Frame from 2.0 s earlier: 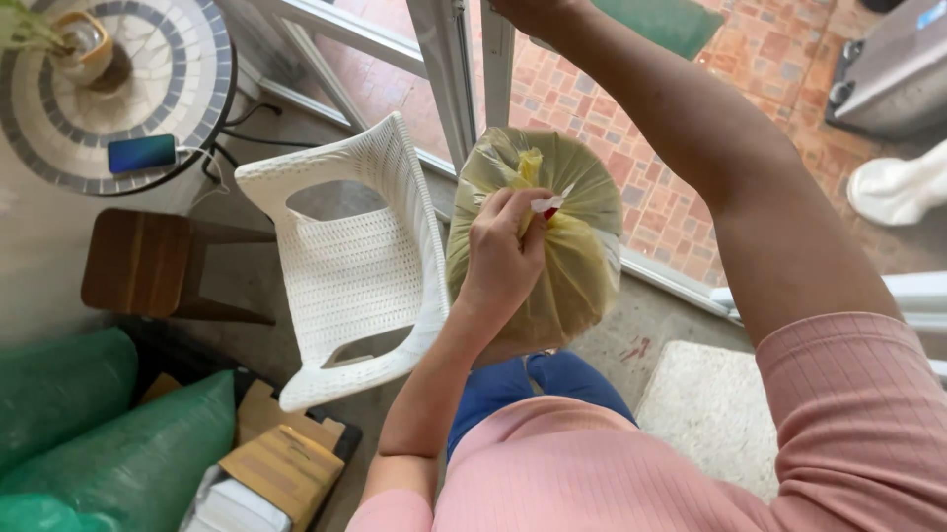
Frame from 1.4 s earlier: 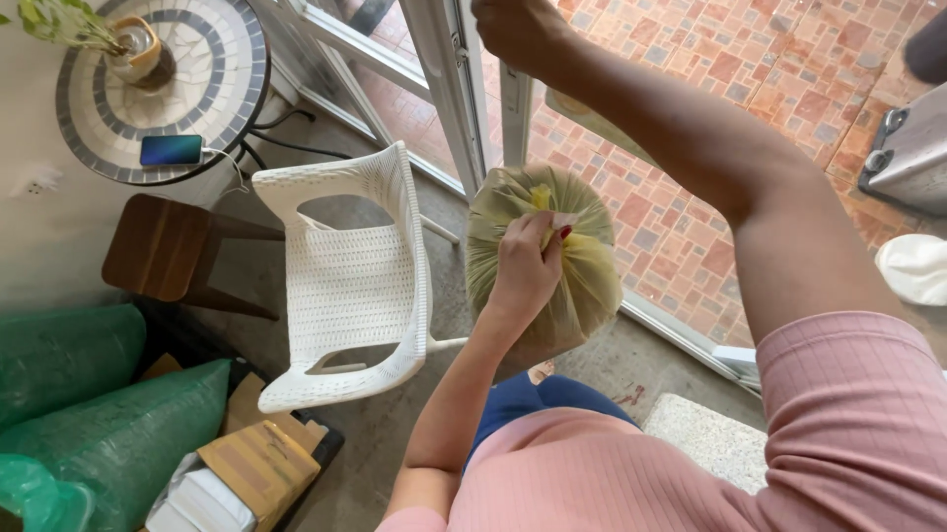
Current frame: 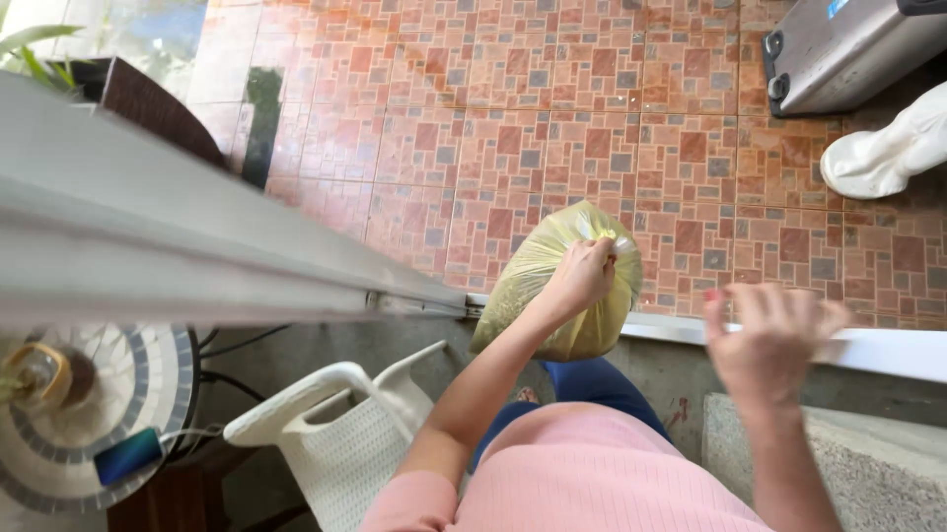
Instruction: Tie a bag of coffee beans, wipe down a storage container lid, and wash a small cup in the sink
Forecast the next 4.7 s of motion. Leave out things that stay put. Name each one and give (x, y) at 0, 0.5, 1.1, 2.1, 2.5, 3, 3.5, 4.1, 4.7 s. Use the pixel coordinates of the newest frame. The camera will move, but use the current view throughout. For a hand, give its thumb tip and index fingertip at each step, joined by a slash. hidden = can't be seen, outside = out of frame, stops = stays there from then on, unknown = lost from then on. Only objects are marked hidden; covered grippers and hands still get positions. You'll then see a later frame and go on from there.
yellow plastic bag: (562, 284) (629, 169) (698, 76) outside outside outside hidden hidden hidden
white-framed sliding glass door: (829, 377) (695, 292) stops
left hand: (605, 257)/(606, 259) (672, 162)/(671, 158) (738, 60)/(739, 57) outside outside outside/(764, 26) (665, 42)/(656, 65) (581, 325)/(578, 315) (483, 424)/(497, 412)
right hand: (717, 283)/(731, 286) (705, 164)/(707, 174) (774, 58)/(778, 49) outside outside outside/(848, 4) (678, 82)/(672, 122) (555, 299)/(573, 298) (480, 452)/(488, 453)

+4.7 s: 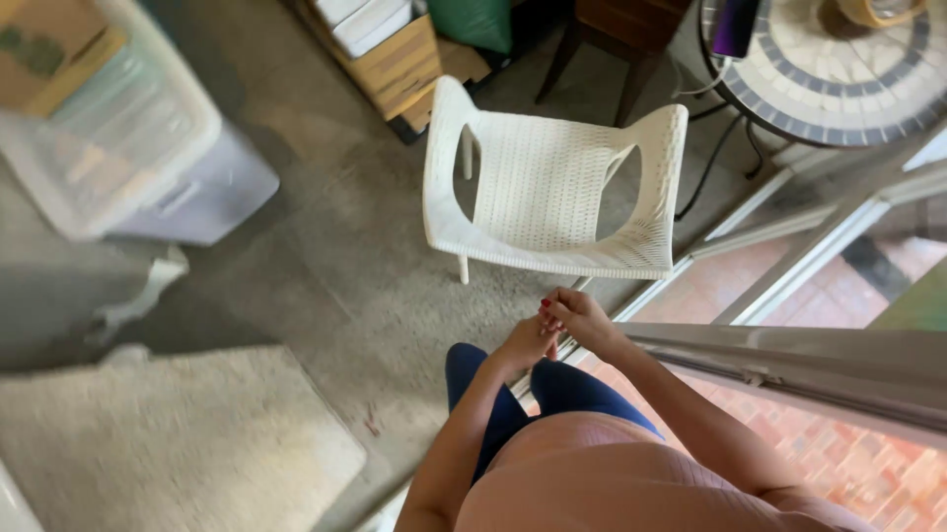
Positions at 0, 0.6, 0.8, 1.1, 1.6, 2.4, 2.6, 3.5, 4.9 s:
white-framed sliding glass door: (377, 517) (377, 517) outside outside outside outside outside hidden hidden
left hand: (565, 325)/(556, 337) (490, 443)/(495, 449) outside outside outside outside (486, 462)/(485, 461) (403, 324)/(406, 328) (209, 102)/(213, 98)
right hand: (546, 305)/(540, 309) (505, 328)/(517, 300) (516, 498)/(509, 486) outside outside outside outside unknown

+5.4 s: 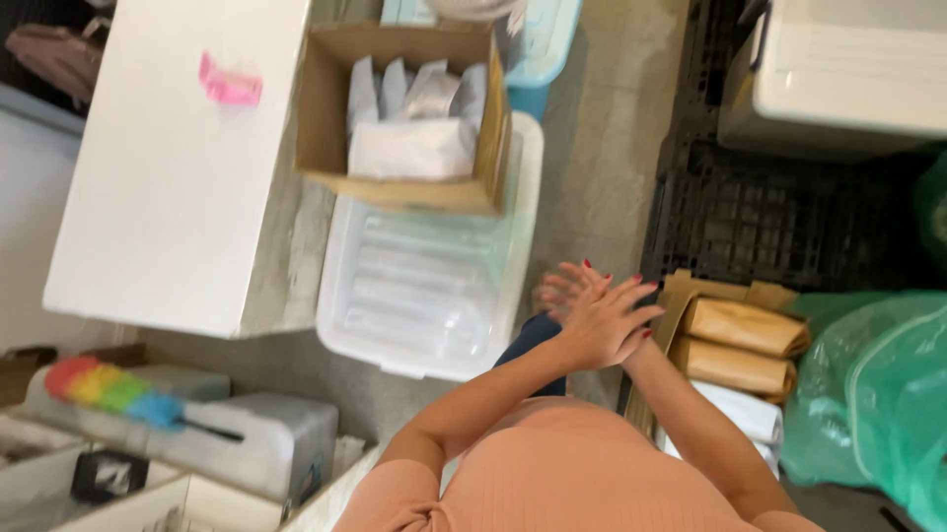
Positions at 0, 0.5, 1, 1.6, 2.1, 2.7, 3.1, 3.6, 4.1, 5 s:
left hand: (649, 329)/(658, 311) (641, 63)/(627, 82) outside outside outside outside outside outside outside outside
right hand: (618, 277)/(612, 279) outside/(699, 2) outside outside outside outside outside outside outside outside

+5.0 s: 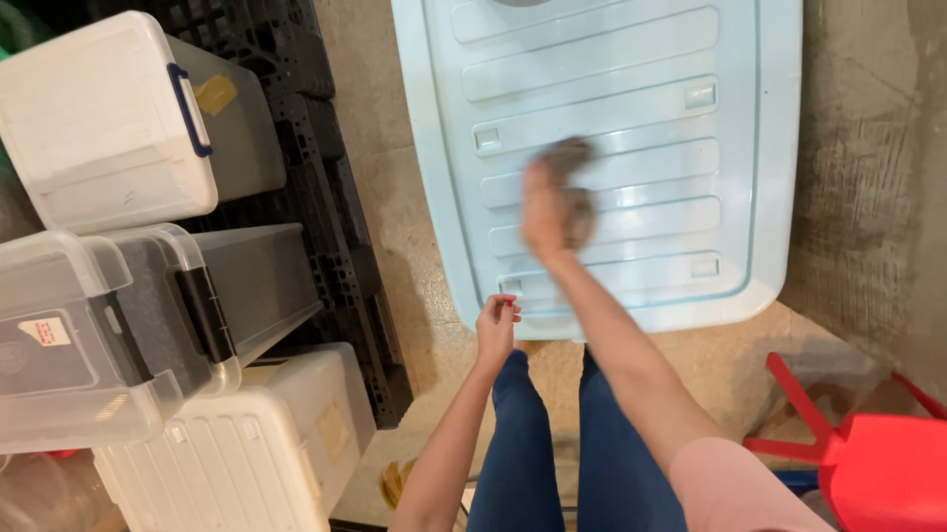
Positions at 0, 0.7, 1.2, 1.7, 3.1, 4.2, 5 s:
gray-brown cleaning cloth: (565, 192) (733, 192) (764, 448) (686, 413) (513, 307) (644, 294) outside
left hand: (507, 300)/(513, 295) (502, 289)/(508, 285) (506, 330)/(513, 325) (448, 367)/(454, 360) (476, 356)/(479, 348) (535, 351)/(538, 342) outside
right hand: (550, 195)/(550, 173) (697, 200)/(723, 165) (760, 418)/(765, 409) (701, 421)/(699, 412) (492, 336)/(480, 313) (648, 310)/(662, 289) outside

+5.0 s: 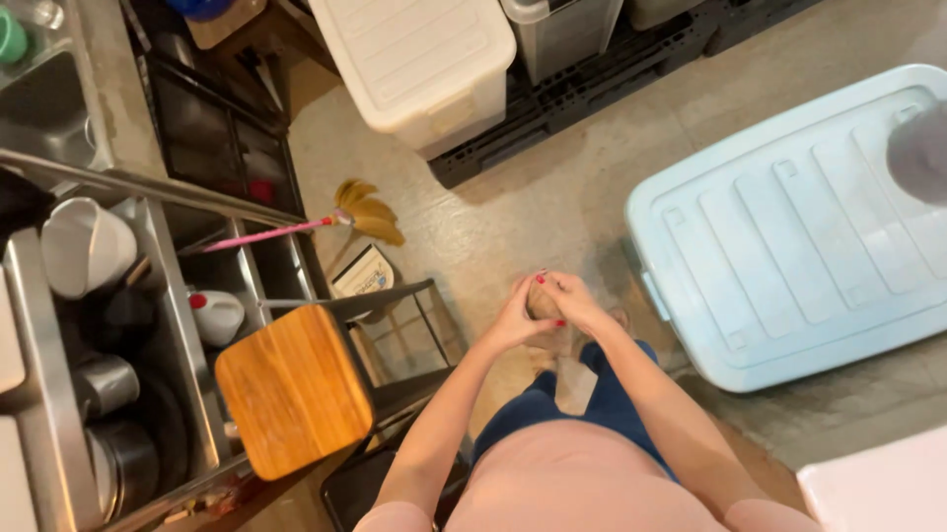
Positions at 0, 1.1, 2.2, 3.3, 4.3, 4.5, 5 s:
gray-brown cleaning cloth: (545, 306) outside outside (896, 495) (733, 415) (724, 385) (795, 374)
left hand: (561, 317)/(544, 264) (795, 507)/(831, 482) outside (931, 491)/(926, 470) (622, 369)/(628, 365) (609, 379)/(610, 367) (589, 381)/(588, 356)
right hand: (546, 276)/(540, 281) outside outside (878, 477)/(921, 461) (776, 402)/(776, 397) (752, 382)/(776, 383) (824, 374)/(855, 385)

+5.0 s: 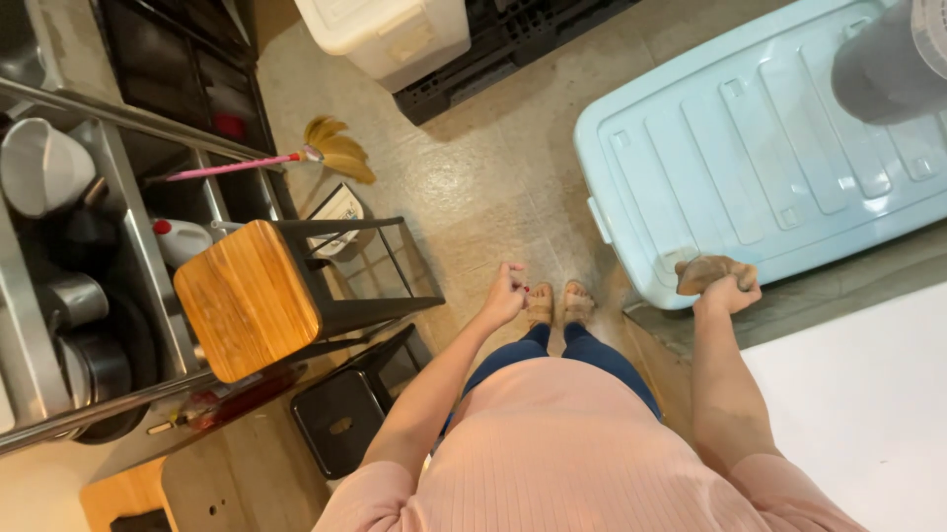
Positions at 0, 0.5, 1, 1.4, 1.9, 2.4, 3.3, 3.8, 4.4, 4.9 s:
gray-brown cleaning cloth: (707, 275) (684, 271) (684, 271) (666, 274) (489, 226) (343, 177) (141, 32) outside outside (45, 39)
left hand: (521, 288)/(521, 267) (551, 259)/(548, 233) (585, 269)/(582, 233) (516, 319)/(513, 309) (484, 266)/(463, 243) (368, 188)/(355, 187) (151, 74)/(167, 81) (15, 15)/(35, 14) outside (94, 42)/(88, 54)
right hand: (729, 270)/(757, 280) (626, 250)/(617, 252) (600, 226)/(577, 229) (638, 287)/(660, 263) (513, 229)/(506, 225) (363, 179)/(348, 168) (180, 23)/(180, 30) (88, 30)/(76, 33) outside outside

